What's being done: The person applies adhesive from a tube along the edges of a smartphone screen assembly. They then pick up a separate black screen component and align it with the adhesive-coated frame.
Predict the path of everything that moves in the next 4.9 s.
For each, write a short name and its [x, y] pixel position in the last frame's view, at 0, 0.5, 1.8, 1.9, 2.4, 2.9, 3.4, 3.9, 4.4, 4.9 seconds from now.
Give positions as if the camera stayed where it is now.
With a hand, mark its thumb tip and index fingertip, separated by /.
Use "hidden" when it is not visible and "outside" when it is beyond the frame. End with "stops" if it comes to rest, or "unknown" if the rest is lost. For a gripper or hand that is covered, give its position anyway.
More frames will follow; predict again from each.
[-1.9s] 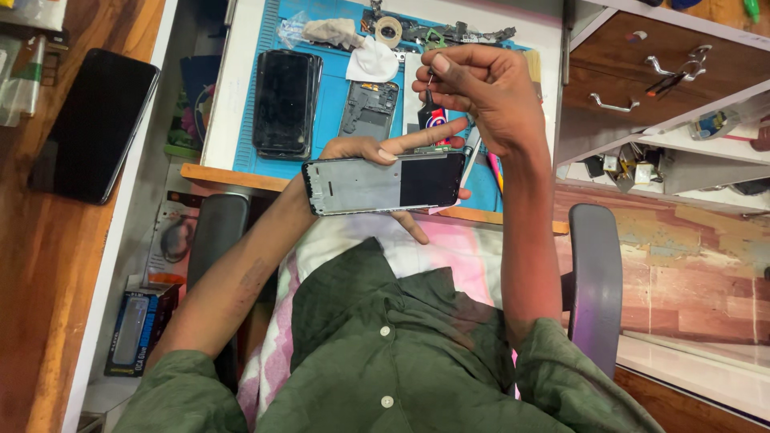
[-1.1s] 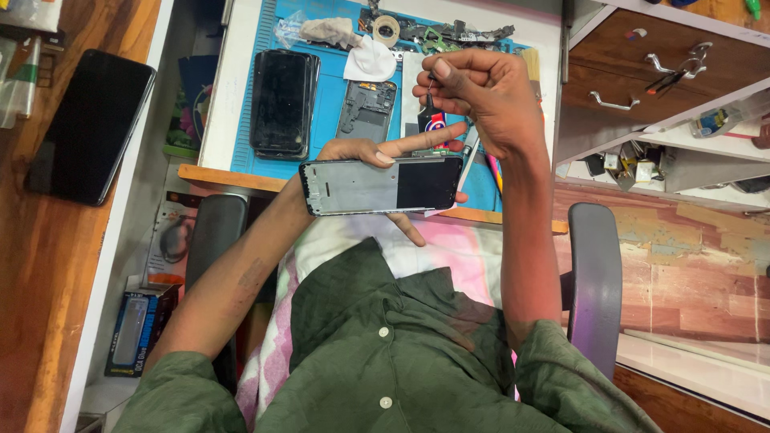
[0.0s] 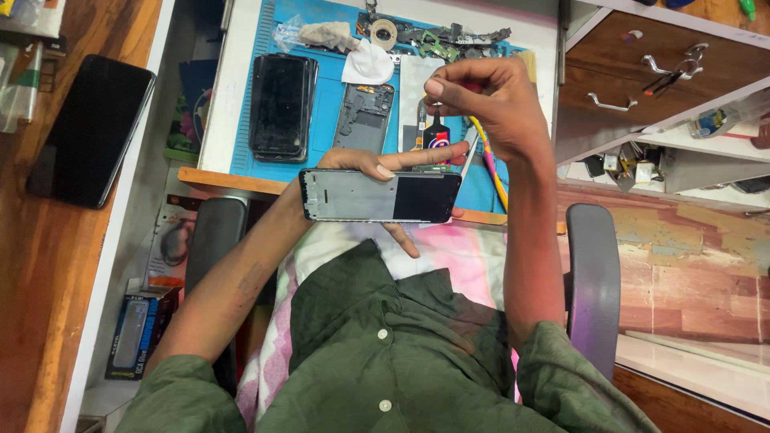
silver and black phone frame: [380, 196] [380, 194] [310, 93] [309, 93] [320, 98] [317, 97] [317, 107] [321, 111] [316, 114] [327, 113]
red and blue adhesive tube: [438, 147] [439, 147] [515, 115] [509, 116] [497, 117] stops
black screen panel with orange flex cable: [417, 106] [417, 106] [417, 106] [417, 106] [416, 105] [425, 92] [311, 138] [295, 146] [311, 162] [322, 165]
left hand: [385, 176]/[461, 155] [385, 172]/[460, 152] [282, 54]/[318, 25] [278, 57]/[310, 30] [293, 75]/[323, 25] [291, 78]/[340, 42] [301, 90]/[283, 36] [292, 94]/[274, 44] [286, 102]/[262, 50] [314, 97]/[273, 48]
right hand: [435, 88]/[432, 84] [441, 88]/[424, 91] [519, 129]/[525, 128] [516, 123]/[532, 117] [413, 106]/[455, 92] [471, 75]/[456, 71] [471, 128]/[440, 84] [431, 151]/[465, 95] [410, 178]/[452, 112] [400, 188]/[440, 112]

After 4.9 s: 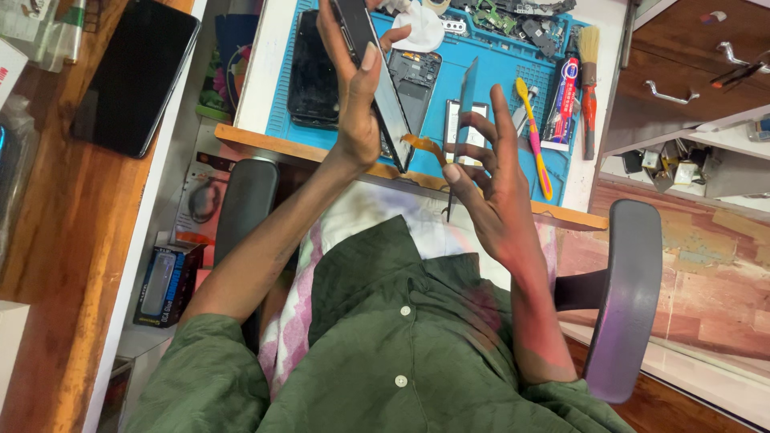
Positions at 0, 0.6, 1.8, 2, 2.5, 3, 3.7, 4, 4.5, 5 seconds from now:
silver and black phone frame: [378, 79] [386, 83] [388, 88] [389, 88] [388, 90] [384, 90] [386, 88] [388, 88] [401, 96] [409, 99]
black screen panel with orange flex cable: [461, 136] [442, 148] [445, 155] [452, 155] [462, 140] [451, 151] [437, 158] [439, 149] [470, 138] [460, 128]
left hand: [367, 60]/[328, 1] [380, 66]/[342, 2] [377, 70]/[370, 22] [372, 63]/[351, 9] [372, 65]/[349, 8] [367, 64]/[341, 8] [370, 59]/[348, 5] [376, 63]/[355, 9] [401, 65]/[370, 6] [423, 72]/[386, 15]
right hand: [445, 168]/[501, 91] [427, 168]/[471, 84] [451, 203]/[437, 108] [449, 180]/[451, 114] [461, 148]/[463, 106] [445, 157]/[454, 111] [438, 162]/[440, 118] [443, 142]/[442, 106] [457, 144]/[452, 98] [461, 132]/[439, 87]

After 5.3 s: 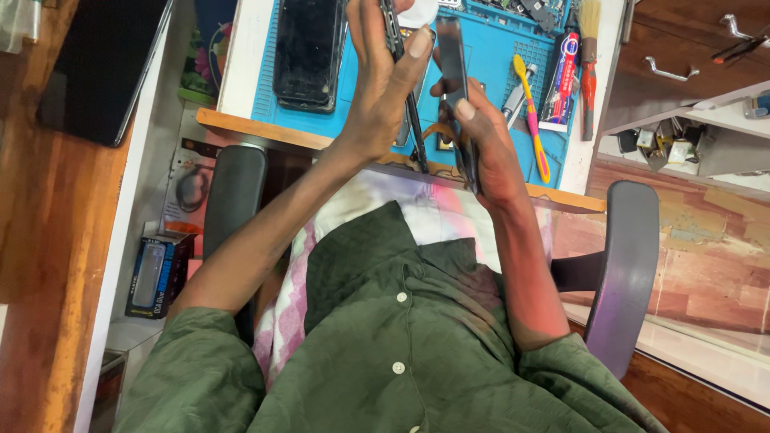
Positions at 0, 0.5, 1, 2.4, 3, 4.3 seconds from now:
silver and black phone frame: [404, 78] [404, 80] [413, 84] [420, 98] stops
black screen panel with orange flex cable: [458, 106] [446, 117] [446, 113] [463, 79] [450, 80] [432, 91]
left hand: [420, 48]/outside [409, 47]/outside [431, 55]/outside [426, 79]/[383, 5] [423, 79]/[381, 7] [410, 73]/[382, 11]
right hand: [460, 105]/[433, 89] [443, 120]/[430, 77] [443, 111]/[438, 66] [454, 91]/[487, 29] [444, 102]/[471, 35] [431, 92]/[445, 35]

